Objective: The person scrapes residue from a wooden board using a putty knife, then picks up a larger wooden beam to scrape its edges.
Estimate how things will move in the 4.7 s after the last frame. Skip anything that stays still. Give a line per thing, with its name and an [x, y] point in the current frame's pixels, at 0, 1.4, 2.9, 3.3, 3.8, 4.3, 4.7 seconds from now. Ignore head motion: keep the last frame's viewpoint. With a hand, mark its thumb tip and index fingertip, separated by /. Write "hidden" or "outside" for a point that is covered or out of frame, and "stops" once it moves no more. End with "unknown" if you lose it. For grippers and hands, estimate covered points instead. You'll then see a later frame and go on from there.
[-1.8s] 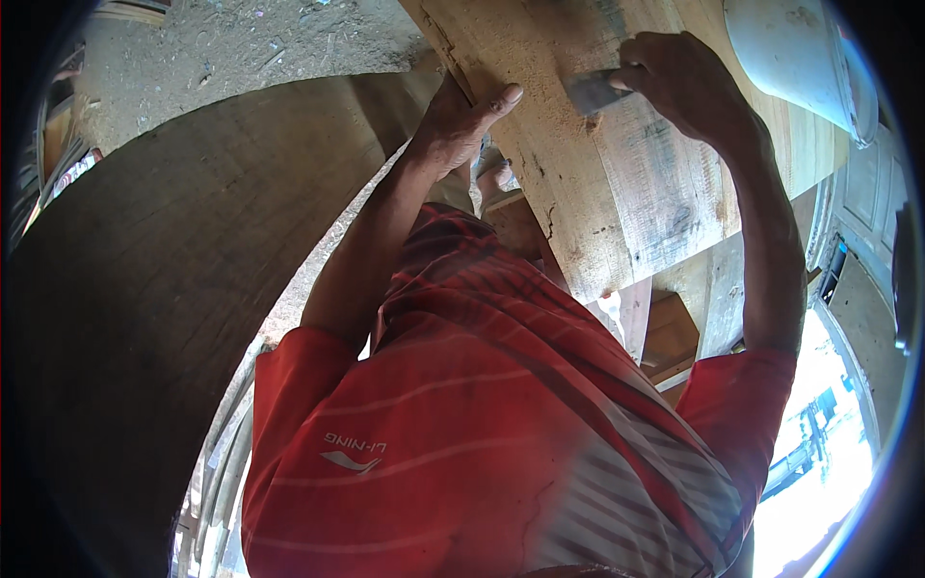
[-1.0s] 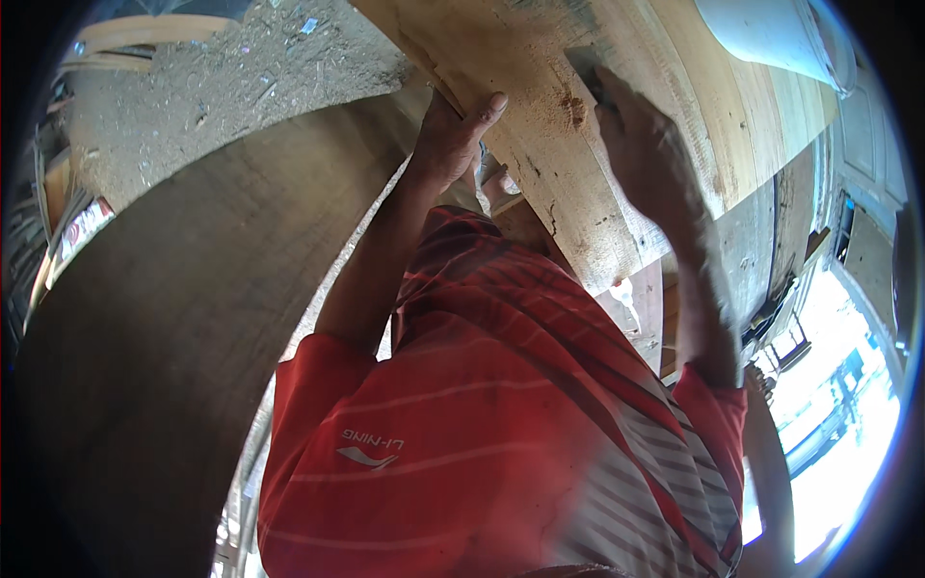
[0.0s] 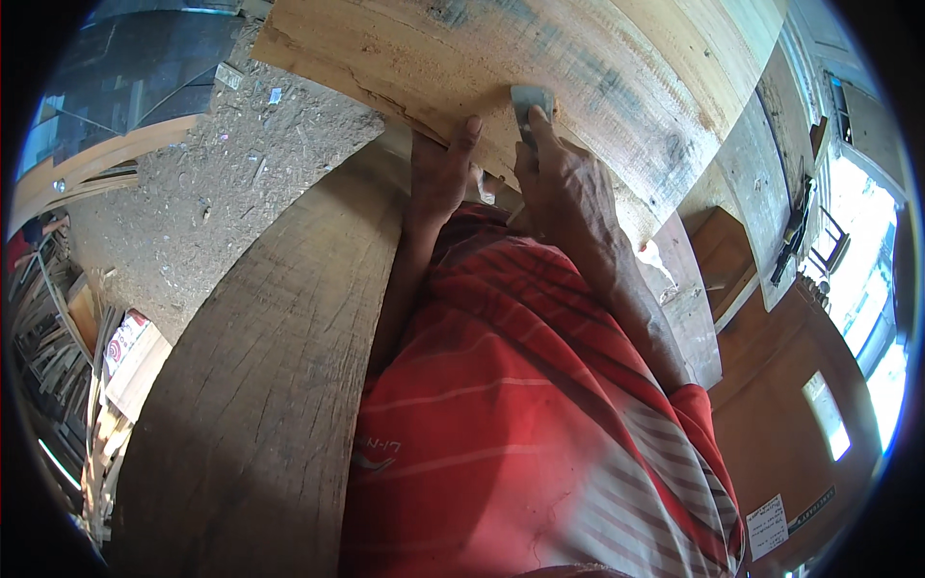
metal putty knife: [530, 107] [582, 134] [550, 112] [574, 150] [612, 133] [574, 156] [581, 154]
right hand: [521, 155]/[537, 120] [609, 168]/[591, 149] [585, 138]/[563, 120] [616, 174]/[597, 164] [647, 161]/[627, 140] [575, 196]/[579, 163] [569, 199]/[582, 168]

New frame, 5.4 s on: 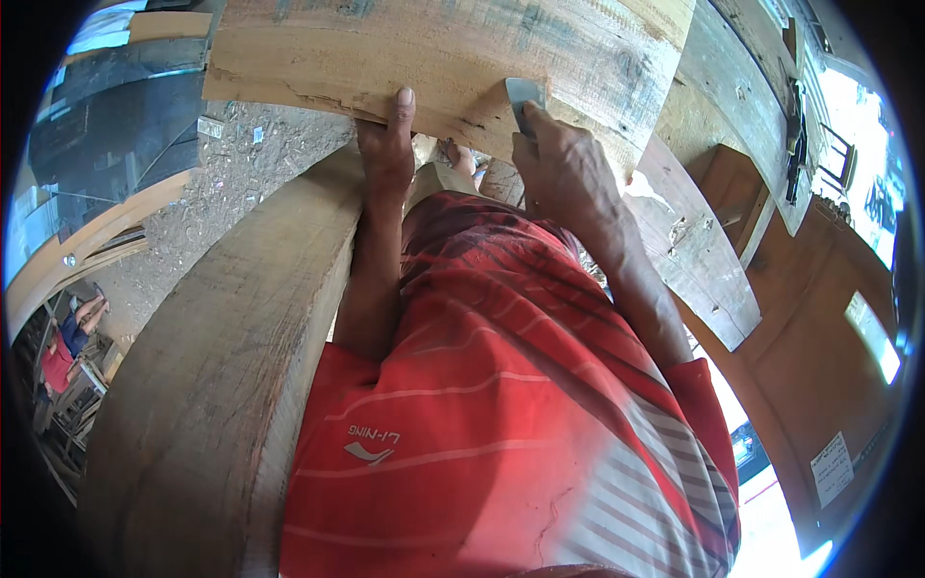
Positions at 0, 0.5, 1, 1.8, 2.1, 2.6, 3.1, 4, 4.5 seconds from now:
metal putty knife: [523, 98] [528, 102] [531, 87] [577, 115] [543, 113] [610, 121] [574, 85] [568, 107] [551, 73]
left hand: [410, 93]/[370, 72] [409, 91]/[381, 75] [405, 90]/[375, 77] [409, 91]/[383, 77] [407, 90]/[380, 76] [398, 84]/[369, 78] stops
right hand: [523, 136]/[531, 123] [526, 148]/[533, 125] [552, 128]/[541, 104] [623, 140]/[595, 127] [587, 127]/[568, 120] [645, 123]/[630, 105] [570, 58]/[574, 49] [564, 81]/[571, 68] [547, 44]/[546, 33]

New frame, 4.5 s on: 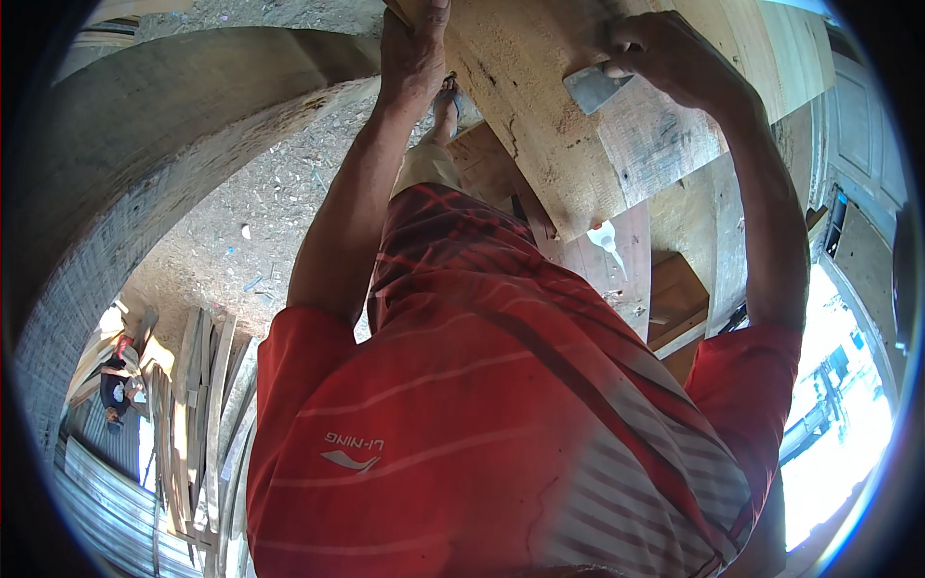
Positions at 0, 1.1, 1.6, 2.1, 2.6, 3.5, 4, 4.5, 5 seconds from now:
metal putty knife: [594, 87] [585, 64] [629, 68] [589, 100] [570, 92] [549, 72] [588, 103] [604, 92] [617, 144]
right hand: [611, 60]/[617, 52] [608, 42]/[628, 43] [646, 124]/[642, 82] [555, 119]/[577, 103] [526, 108]/[548, 100] [559, 120]/[549, 74] [604, 135]/[596, 118] [628, 120]/[620, 103] [628, 163]/[623, 153]

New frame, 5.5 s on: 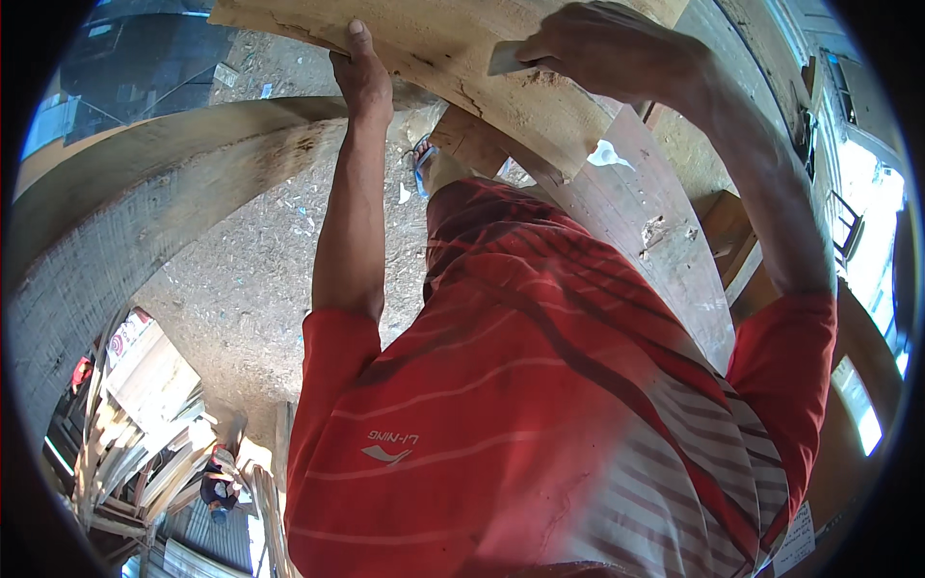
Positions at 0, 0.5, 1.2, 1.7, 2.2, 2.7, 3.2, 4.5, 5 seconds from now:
metal putty knife: [510, 58] [557, 67] [579, 76] [557, 69] [534, 58] [575, 41] [598, 103] [588, 119] [580, 115]
left hand: [353, 23]/[342, 24] [352, 24]/[345, 26] [353, 23]/[352, 20] [348, 27]/[343, 19] [348, 27]/[338, 26] [347, 27]/[335, 28] [348, 28]/[331, 32] [372, 28]/[348, 22] [369, 28]/[350, 20]
right hand: [562, 62]/[570, 66] [589, 72]/[579, 62] [608, 106]/[588, 81] [596, 102]/[577, 74] [588, 66]/[542, 52] [612, 58]/[588, 39] [628, 136]/[614, 111] [558, 145]/[586, 127] [549, 141]/[573, 118]

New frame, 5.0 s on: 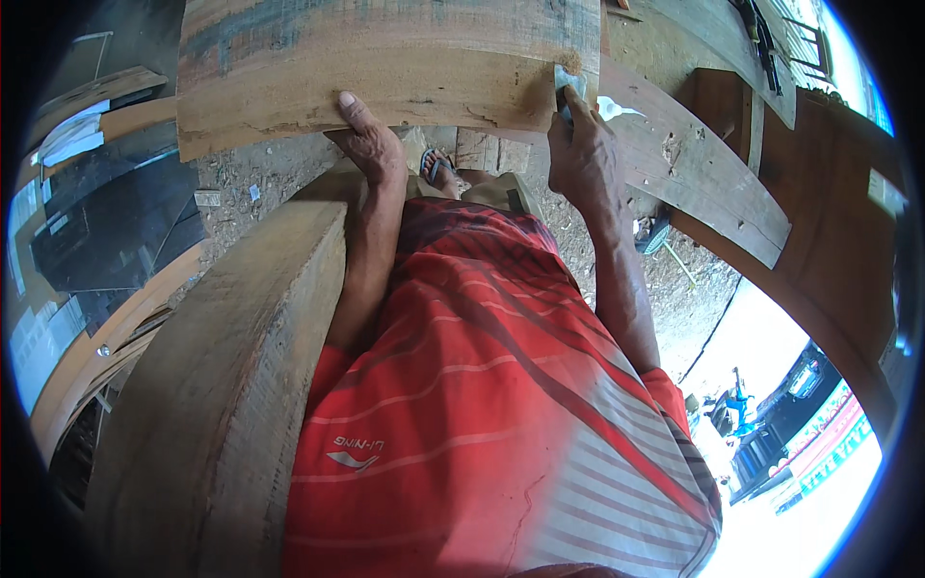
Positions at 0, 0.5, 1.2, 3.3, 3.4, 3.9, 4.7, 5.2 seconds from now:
metal putty knife: [568, 84] [565, 72] [564, 68] [569, 63] [578, 32] outside [572, 4] [577, 58]
left hand: [343, 94]/[315, 95] [342, 96]/[315, 99] [344, 92]/[320, 95] [566, 92]/[544, 45] [549, 81]/[516, 37] [536, 82]/[515, 45] [529, 77]/[513, 43] [521, 75]/[511, 46]
right hand: [555, 119]/[563, 88] [558, 105]/[559, 87] [561, 97]/[563, 76] [594, 80]/[578, 57] [600, 51]/[584, 30] [616, 13]/outside [605, 26]/[589, 9] [609, 71]/[591, 57]

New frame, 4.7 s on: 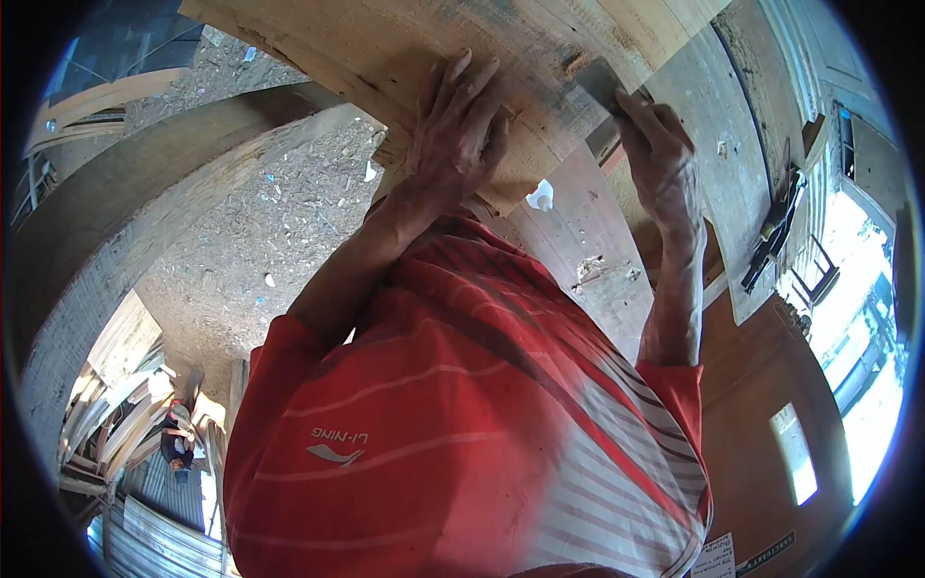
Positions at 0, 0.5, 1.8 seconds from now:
metal putty knife: [601, 82] [558, 133] [575, 112]
left hand: [497, 120]/[506, 80] [492, 113]/[503, 81] [516, 153]/[522, 132]
right hand: [616, 124]/[614, 98] [579, 166]/[574, 142] [591, 151]/[592, 122]

